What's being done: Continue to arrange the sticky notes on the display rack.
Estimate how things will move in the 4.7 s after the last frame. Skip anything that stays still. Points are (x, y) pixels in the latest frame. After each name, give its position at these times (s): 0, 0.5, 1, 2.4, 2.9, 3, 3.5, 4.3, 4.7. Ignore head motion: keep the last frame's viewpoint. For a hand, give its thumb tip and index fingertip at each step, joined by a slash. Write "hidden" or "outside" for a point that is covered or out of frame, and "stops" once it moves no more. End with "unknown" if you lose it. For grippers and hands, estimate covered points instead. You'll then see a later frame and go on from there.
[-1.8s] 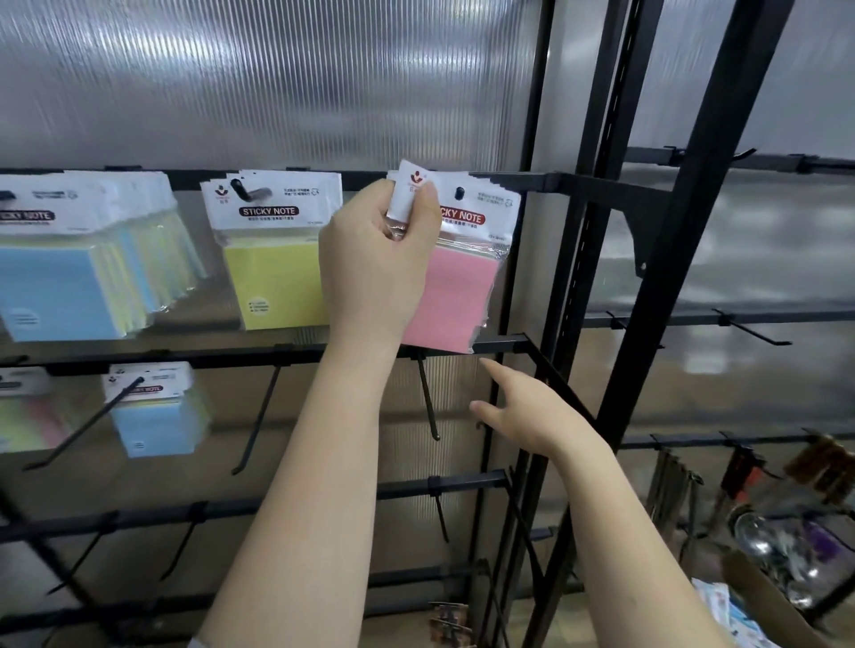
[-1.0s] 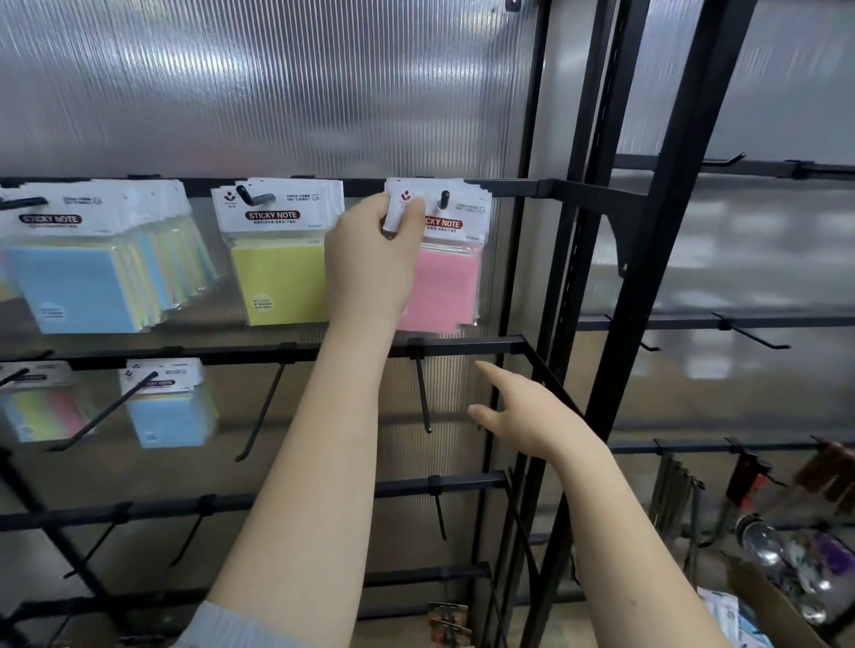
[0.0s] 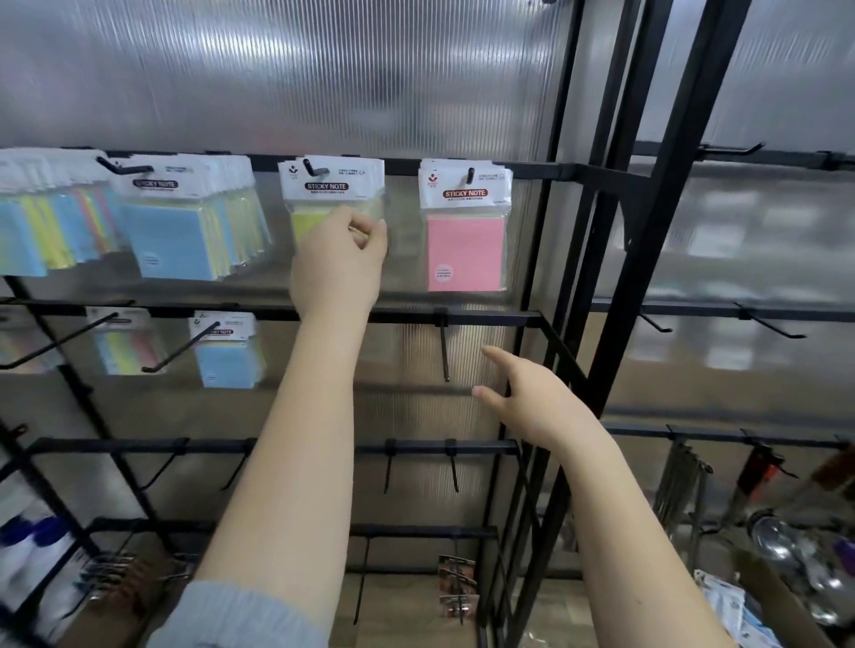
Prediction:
blue sticky note pack: (226, 351) (226, 351) (226, 351) (214, 356) (203, 392) (196, 400) (215, 406) (232, 398) (188, 419)
pink-yellow-green-blue striped sticky note pack: hidden hidden hidden hidden (174, 338) (174, 338) (201, 345) (181, 365) (107, 406)
left hand: (372, 218)/(371, 232) (120, 324)/(134, 340) outside/(11, 373) (101, 320)/(123, 326) (109, 320)/(131, 326) (131, 323)/(145, 332) (189, 339)/(206, 340) (179, 339)/(184, 352) (132, 362)/(91, 380)
right hand: (472, 383)/(480, 334) (288, 417)/(321, 367) (191, 420)/(233, 381) (224, 348)/(228, 356) (204, 356)/(211, 381) (201, 358)/(198, 386) (211, 342)/(224, 378) (234, 340)/(233, 372) (183, 364)/(194, 397)

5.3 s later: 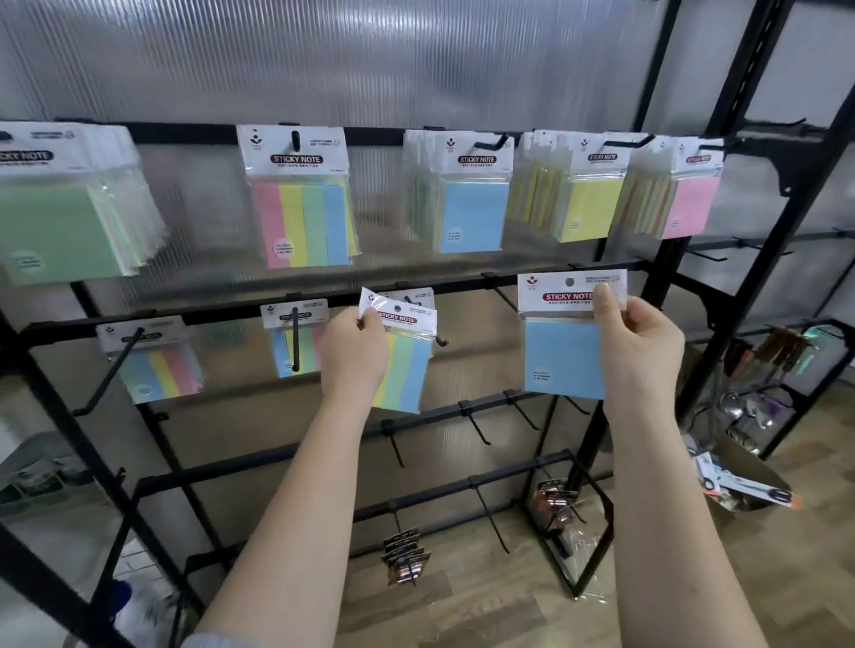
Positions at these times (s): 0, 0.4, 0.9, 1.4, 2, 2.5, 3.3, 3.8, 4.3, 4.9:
blue sticky note pack: (570, 337) (517, 229) (500, 190) (496, 199) (474, 199) stops
pink-yellow-green-blue striped sticky note pack: (394, 353) (381, 305) (360, 293) (359, 279) (337, 280) (305, 203) stops
yellow sticky note pack: (417, 298) (417, 298) (417, 298) (417, 298) (417, 298) (417, 298) (417, 298) (417, 298) (411, 309) (429, 314)
left hand: (365, 309)/(364, 336) (343, 271)/(355, 309) (318, 257)/(336, 294) (319, 241)/(336, 278) (296, 240)/(319, 273) (273, 139)/(272, 194) (282, 145)/(274, 187) (236, 190)/(244, 196) (235, 300)/(250, 308) (261, 311)/(275, 314)
right hand: (605, 281)/(593, 319) (527, 176)/(525, 198) (518, 129)/(534, 171) (518, 137)/(530, 182) (506, 153)/(518, 151) (478, 270)/(478, 265) (456, 306)/(451, 305) (437, 304)/(436, 299) (431, 319)/(434, 316) (437, 321)/(435, 336)

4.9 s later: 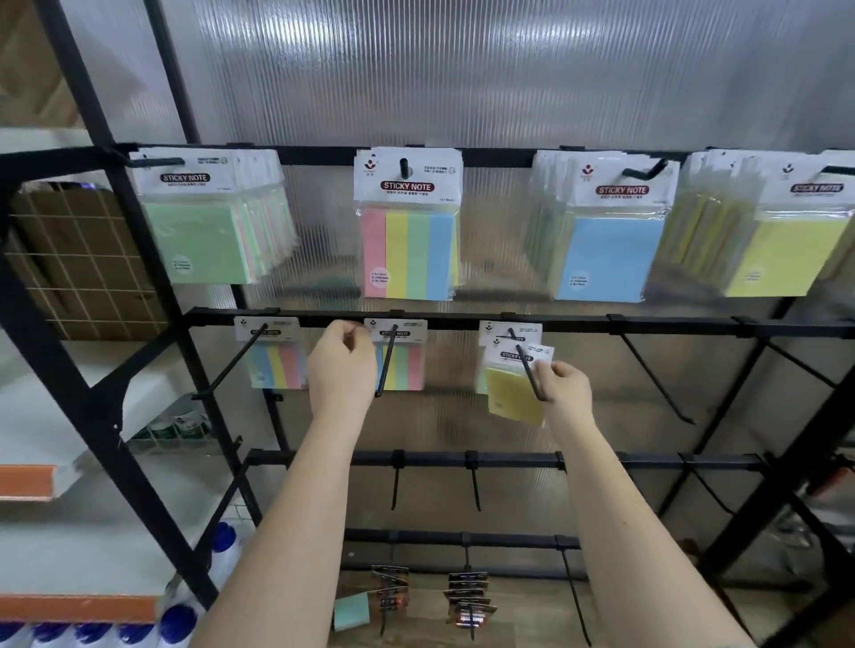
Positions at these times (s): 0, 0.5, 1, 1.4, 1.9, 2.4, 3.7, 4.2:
yellow sticky note pack: (517, 382) (554, 427) (614, 434) (653, 416) (663, 411) (666, 422) (828, 530) outside
green sticky note pack: (492, 347) (492, 347) (492, 347) (521, 358) (524, 362) (526, 375) (536, 454) (752, 443)
left hand: (356, 330)/(369, 334) (417, 331)/(429, 334) (487, 354)/(480, 362) (495, 354)/(490, 355) (504, 352)/(500, 362) (498, 345)/(508, 351) (509, 364)/(512, 405) (612, 343)/(626, 387)
right hand: (540, 365)/(535, 383) (575, 372)/(573, 400) (624, 362)/(615, 396) (675, 352)/(663, 381) (688, 347)/(658, 369) (693, 360)/(663, 381) outside outside

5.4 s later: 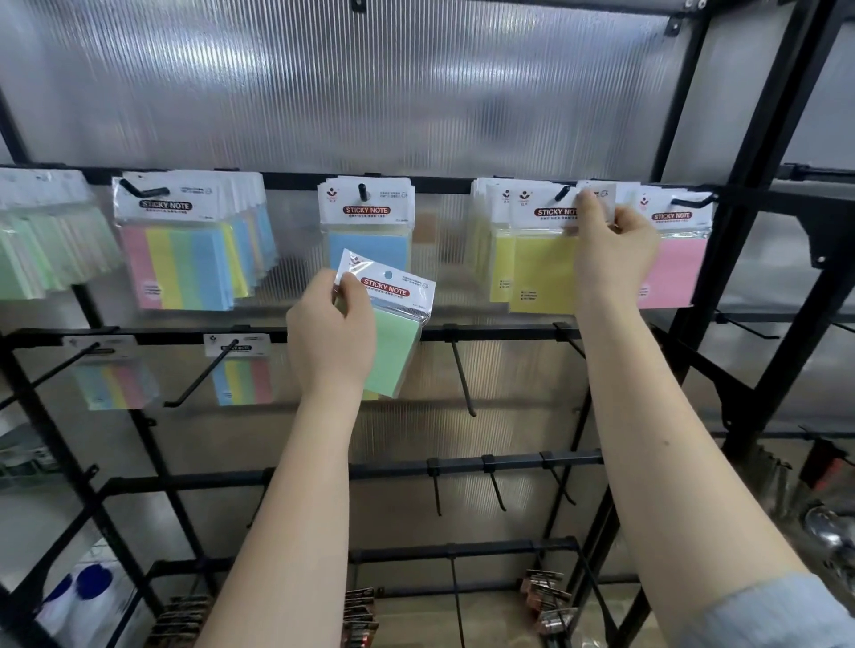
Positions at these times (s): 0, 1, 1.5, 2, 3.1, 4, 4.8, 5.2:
yellow sticky note pack: (554, 250) (528, 251) stops
green sticky note pack: (381, 326) (369, 346) (217, 363) outside outside outside stops
left hand: (341, 272)/(347, 311) (315, 293)/(323, 341) (148, 306)/(159, 361) outside outside outside (185, 336)/(195, 342) (197, 332)/(204, 335)
right hand: (585, 193)/(590, 231) (557, 290)/(556, 261) (405, 377)/(404, 357) (204, 408)/(222, 394) (190, 373)/(209, 356) (193, 432)/(218, 412) (366, 398)/(378, 388) (367, 362)/(377, 362)

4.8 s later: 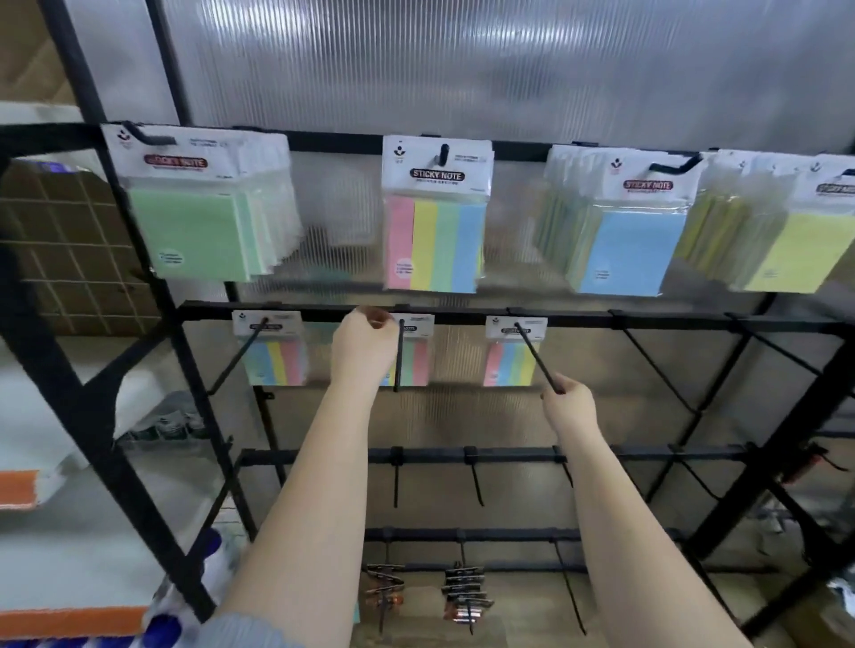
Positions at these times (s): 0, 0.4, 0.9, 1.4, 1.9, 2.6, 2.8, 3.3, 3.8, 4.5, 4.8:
pink-blue-green-yellow striped sticky note pack: (513, 353) (513, 353) (512, 355) (520, 368) (559, 417) (658, 387) (661, 374) (688, 400) (756, 461) (820, 521) (833, 518)
blue sticky note pack: hidden hidden hidden hidden (512, 353) (512, 353) (516, 350) (525, 380) (549, 436) (532, 424) (571, 384)
left hand: (387, 316)/(389, 322) (385, 312)/(386, 314) (389, 314)/(391, 318) (392, 318)/(393, 321) (428, 310)/(428, 341) (507, 333)/(486, 337) (497, 328)/(489, 336) (501, 332)/(507, 353) (533, 368)/(534, 406) (505, 339)/(502, 388) (561, 305)/(536, 354)
right hand: (549, 386)/(549, 375) (529, 347)/(530, 347) (529, 349)/(540, 356) (532, 349)/(525, 356) (583, 379)/(584, 402) (673, 317)/(675, 363) (676, 308)/(677, 354) (712, 332)/(713, 366) (819, 382)/(790, 444) outside/(834, 465) outside/(852, 458)

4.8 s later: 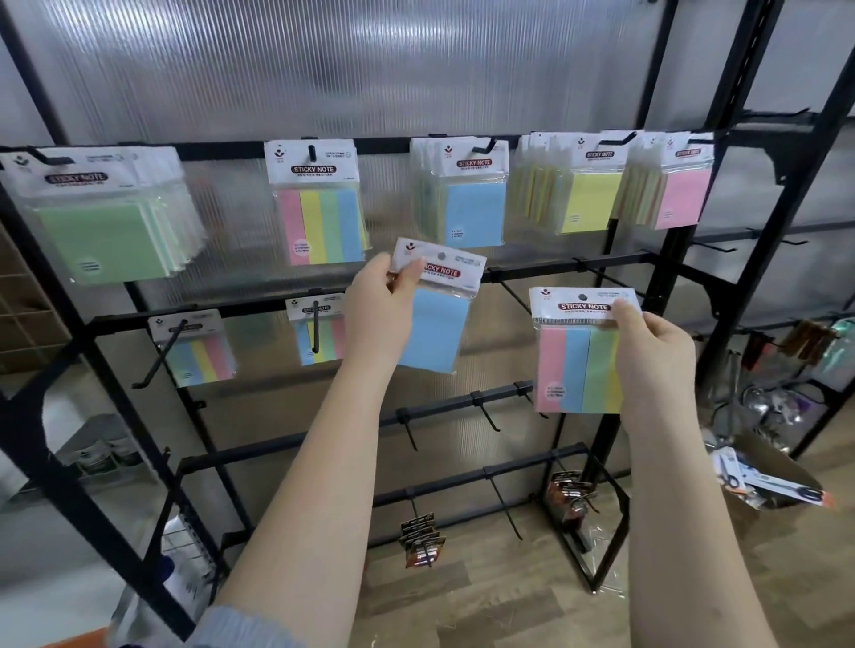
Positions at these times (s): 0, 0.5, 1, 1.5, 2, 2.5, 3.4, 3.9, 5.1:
pink-blue-green-yellow striped sticky note pack: (583, 351) (608, 296) (586, 289) (576, 292) (531, 310) (410, 289) (325, 204) stops
blue sticky note pack: (432, 307) (494, 192) (481, 198) stops
left hand: (417, 254)/(404, 290) (473, 145)/(473, 176) (464, 156)/(464, 179) (461, 162)/(445, 172) (358, 226)/(364, 236) (204, 312)/(223, 320) (196, 307)/(213, 302) (209, 313)/(224, 308) (200, 329)/(217, 322)
right hand: (620, 298)/(595, 318) (638, 248)/(627, 269) (617, 240)/(598, 260) (604, 243)/(587, 270) (560, 259)/(545, 284) (417, 236)/(409, 275) (324, 149)/(328, 184) (327, 156)/(340, 189) (401, 255)/(393, 264)

